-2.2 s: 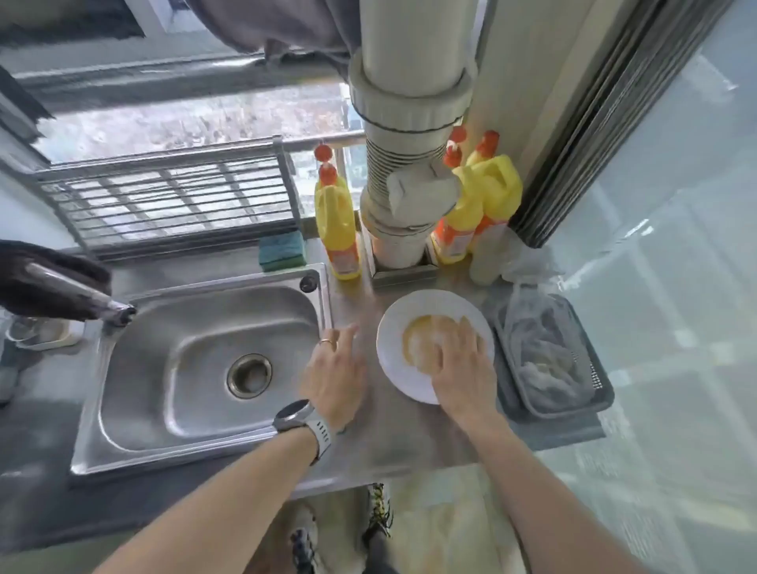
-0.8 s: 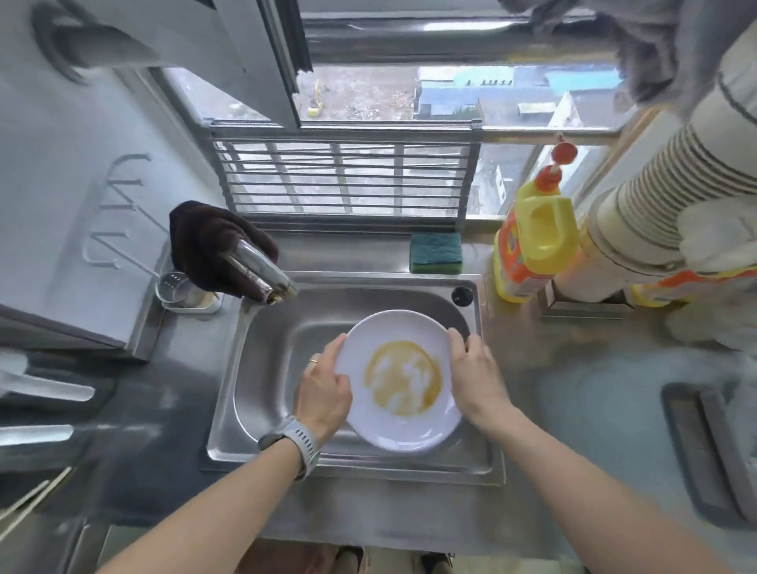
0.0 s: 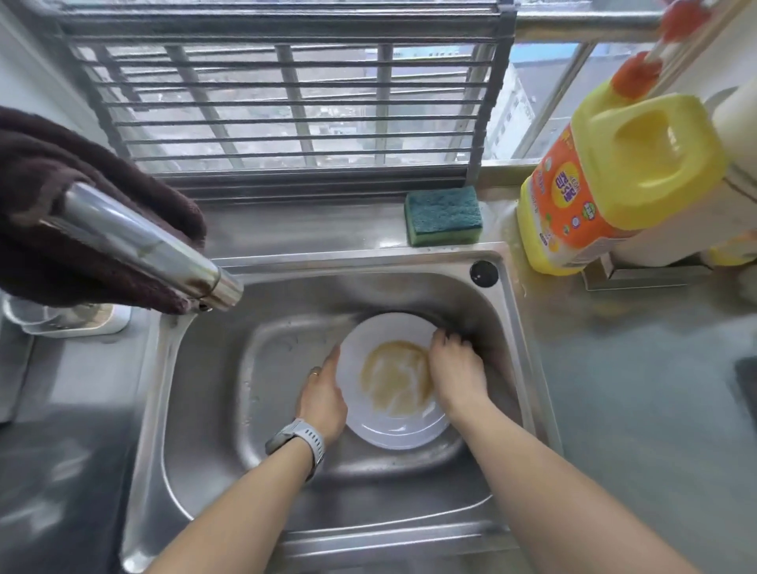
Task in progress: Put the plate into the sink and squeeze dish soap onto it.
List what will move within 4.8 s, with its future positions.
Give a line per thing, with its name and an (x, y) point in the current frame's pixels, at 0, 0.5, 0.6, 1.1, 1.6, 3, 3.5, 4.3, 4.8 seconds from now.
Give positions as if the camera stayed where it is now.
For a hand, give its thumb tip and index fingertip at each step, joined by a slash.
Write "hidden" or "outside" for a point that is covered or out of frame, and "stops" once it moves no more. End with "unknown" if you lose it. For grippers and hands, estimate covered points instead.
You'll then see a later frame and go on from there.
yellow dish soap bottle with red pump: (609, 178) (609, 178) (609, 178) (593, 176) (376, 343) (298, 440) (302, 424) outside (741, 286)
left hand: (330, 391)/(331, 344) (457, 317)/(457, 295) (554, 257)/(549, 245) (731, 111)/(747, 128) (397, 376)/(379, 365) (278, 459)/(262, 445) (289, 459)/(265, 451) outside (694, 391)/(702, 383)
right hand: (448, 359)/(445, 365) (543, 344)/(528, 325) (640, 259)/(639, 250) (718, 127)/(726, 89) (459, 304)/(463, 293) (319, 413)/(316, 417) (309, 435)/(355, 403) outside outside

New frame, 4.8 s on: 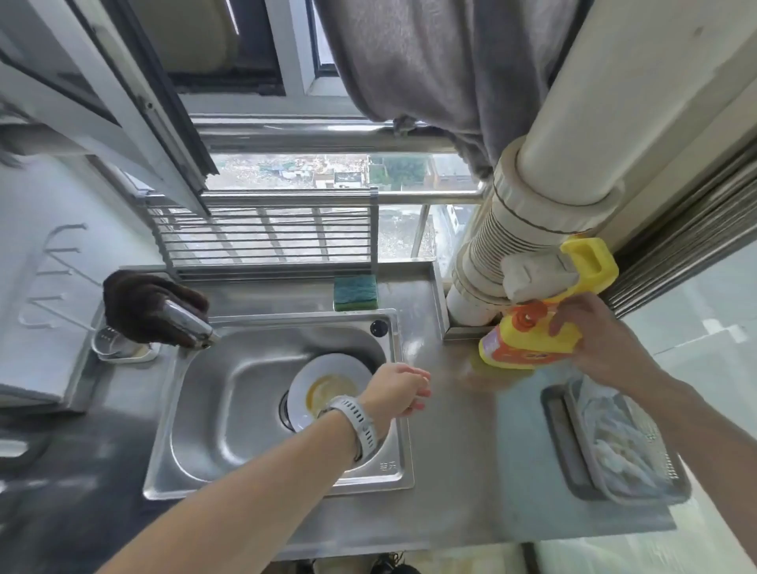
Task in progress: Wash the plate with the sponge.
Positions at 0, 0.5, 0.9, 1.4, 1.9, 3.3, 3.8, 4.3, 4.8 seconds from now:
yellow dish soap bottle with red pump: (530, 338) (463, 350) stops
green sponge: (355, 292) (355, 292) (355, 292) (342, 290) (309, 372) (298, 411) (294, 410) (294, 409) (294, 394)
left hand: (421, 386)/(429, 383) (306, 395)/(316, 398) (277, 349)/(276, 347) (245, 355)/(245, 356) (221, 342)/(227, 342) (219, 343)/(233, 344) (206, 340)/(223, 341) (205, 342)/(223, 342) (287, 420)/(284, 426)
right hand: (580, 353)/(552, 336) (482, 387)/(472, 371) (334, 340)/(343, 315) (357, 301)/(352, 273) (301, 384)/(321, 363) (297, 408)/(311, 394) (296, 406)/(311, 392) (298, 405)/(312, 391) (295, 407)/(307, 380)

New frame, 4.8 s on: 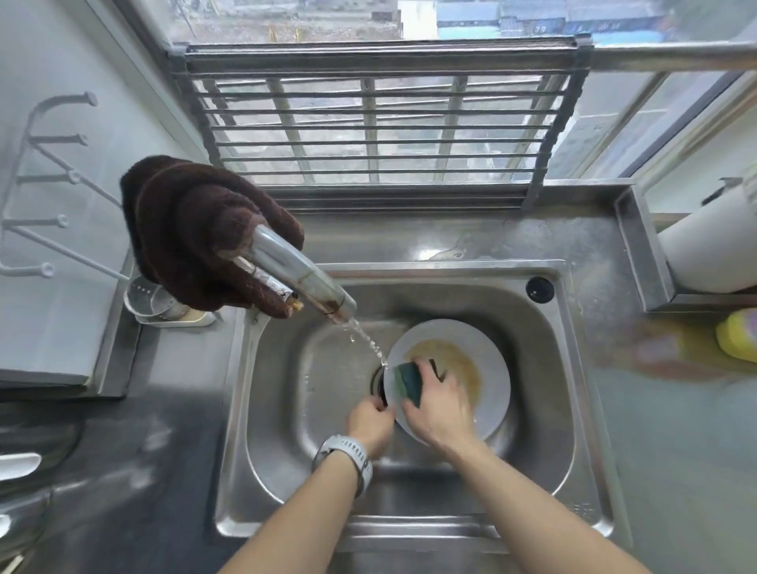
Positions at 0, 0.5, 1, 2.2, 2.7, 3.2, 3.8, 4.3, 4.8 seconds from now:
white plate: (447, 381) (439, 382) (437, 382) (437, 382) (437, 382) (437, 382) (437, 382) (435, 382) (421, 388)
green sponge: (415, 382) (412, 367) (437, 368) (439, 397) (439, 397) (439, 397) (439, 397) (416, 384) (413, 366)
left hand: (393, 410)/(391, 419) (385, 402)/(383, 397) (311, 305)/(320, 303) (294, 306)/(299, 298) (297, 306)/(303, 300) (295, 305)/(306, 300) (300, 307)/(314, 307) (390, 410)/(375, 408) (375, 405)/(367, 396)
right hand: (408, 395)/(418, 357) (418, 393)/(411, 360) (442, 384)/(434, 349) (284, 308)/(286, 313) (287, 309)/(290, 307) (289, 304)/(293, 316) (295, 312)/(296, 313) (412, 396)/(427, 369) (420, 377)/(420, 349)

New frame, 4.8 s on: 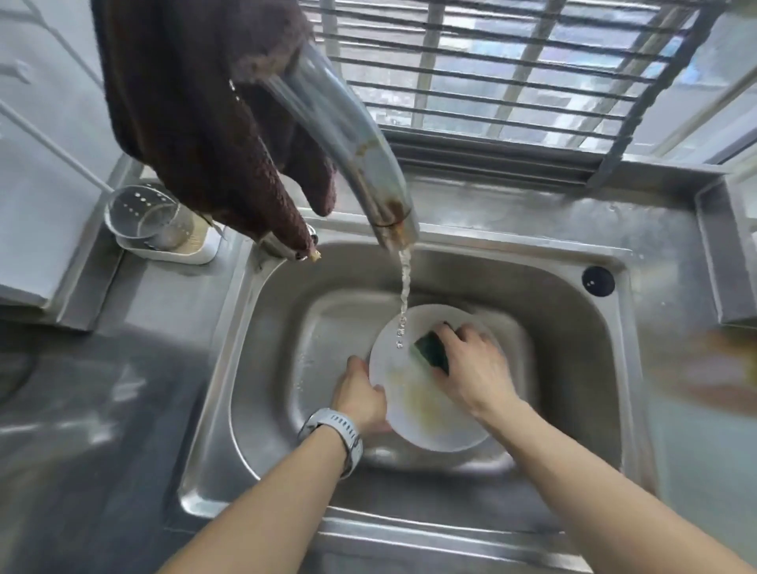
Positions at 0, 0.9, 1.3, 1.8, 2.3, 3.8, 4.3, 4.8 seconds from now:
white plate: (438, 378) (434, 380) (431, 380) (427, 377) (432, 381) (434, 383) (444, 406) (438, 369)
green sponge: (434, 350) (418, 399) (398, 391) (423, 345) (443, 398) (446, 392) (484, 362) (387, 364)
left hand: (380, 391)/(372, 379) (386, 391)/(375, 373) (385, 395)/(372, 376) (375, 405)/(363, 375) (378, 393)/(369, 374) (382, 387)/(377, 362) (387, 391)/(383, 363) (362, 319)/(404, 346)
right hand: (437, 366)/(439, 335) (418, 403)/(426, 374) (396, 390)/(405, 363) (420, 352)/(429, 323) (439, 393)/(452, 369) (442, 403)/(443, 368) (480, 372)/(491, 342) (377, 371)/(385, 334)

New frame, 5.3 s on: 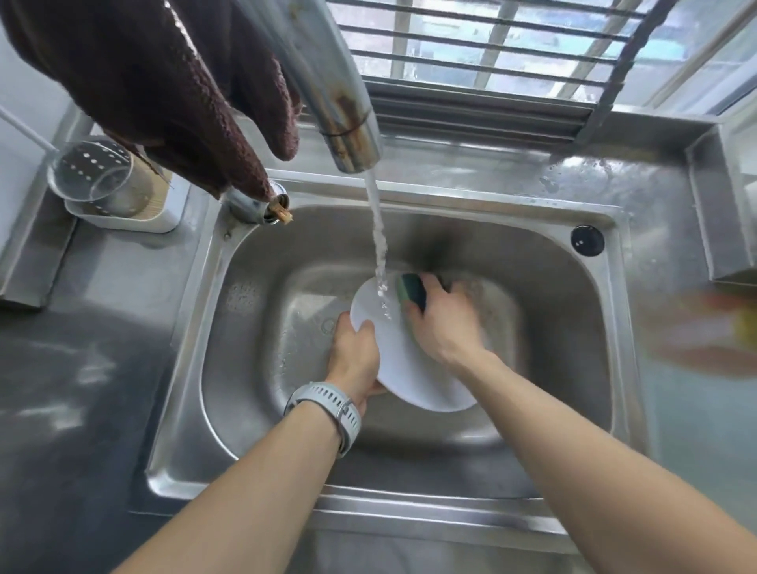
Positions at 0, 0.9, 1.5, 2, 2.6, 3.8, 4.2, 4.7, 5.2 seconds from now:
white plate: (419, 343) (417, 356) (430, 367) (416, 344) (447, 350) (415, 361) (431, 365) (405, 355) (446, 358)
green sponge: (416, 291) (413, 329) (393, 313) (431, 375) (380, 298) (407, 321) (367, 323) (443, 288) (386, 270)
left hand: (363, 320)/(369, 309) (346, 309)/(362, 310) (340, 305)/(353, 311) (333, 300)/(342, 302) (356, 307)/(389, 314) (328, 323)/(343, 322) (331, 322)/(351, 322) (311, 316)/(326, 311) (349, 313)/(380, 317)
right hand: (411, 301)/(421, 275) (412, 339)/(423, 319) (390, 323)/(391, 286) (422, 390)/(422, 344) (374, 307)/(379, 276) (407, 331)/(413, 301) (365, 346)/(368, 309) (441, 301)/(457, 273) (382, 285)/(389, 248)

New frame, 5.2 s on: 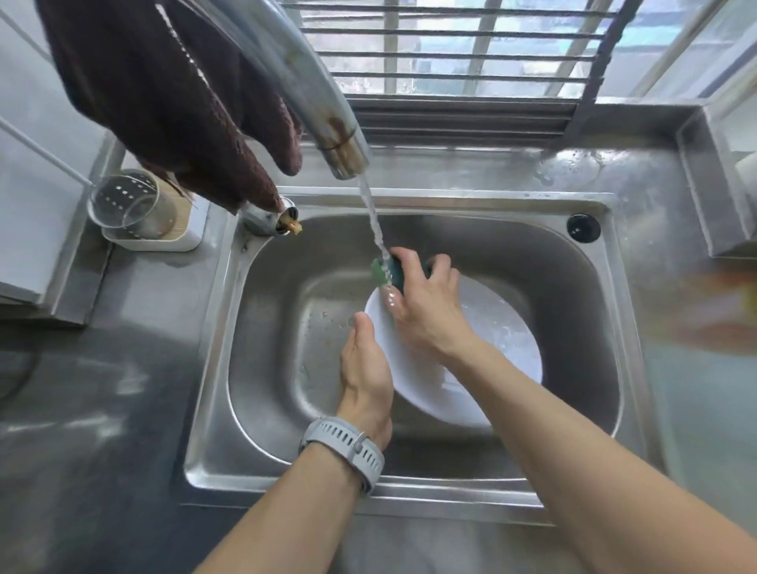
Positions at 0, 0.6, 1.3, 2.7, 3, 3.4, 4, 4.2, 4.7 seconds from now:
white plate: (454, 350) (412, 331) (377, 323) (399, 339) (411, 359) (371, 330) (363, 316) (372, 313) (411, 332)
green sponge: (392, 271) (480, 304) (419, 351) (384, 264) (376, 302) (451, 309) (451, 331) (390, 344) (351, 277)
left hand: (360, 313)/(389, 316) (341, 303)/(353, 311) (372, 288)/(379, 307) (321, 305)/(350, 333) (343, 313)/(371, 329) (299, 307)/(335, 323) (291, 311)/(319, 301) (310, 308)/(340, 309) (366, 322)/(397, 330)
right hand: (389, 286)/(393, 251) (458, 309)/(467, 275) (422, 346)/(396, 343) (388, 275)/(388, 242) (370, 310)/(365, 270) (443, 280)/(447, 274) (447, 323)/(453, 300) (381, 358)/(389, 316) (336, 277)/(330, 257)

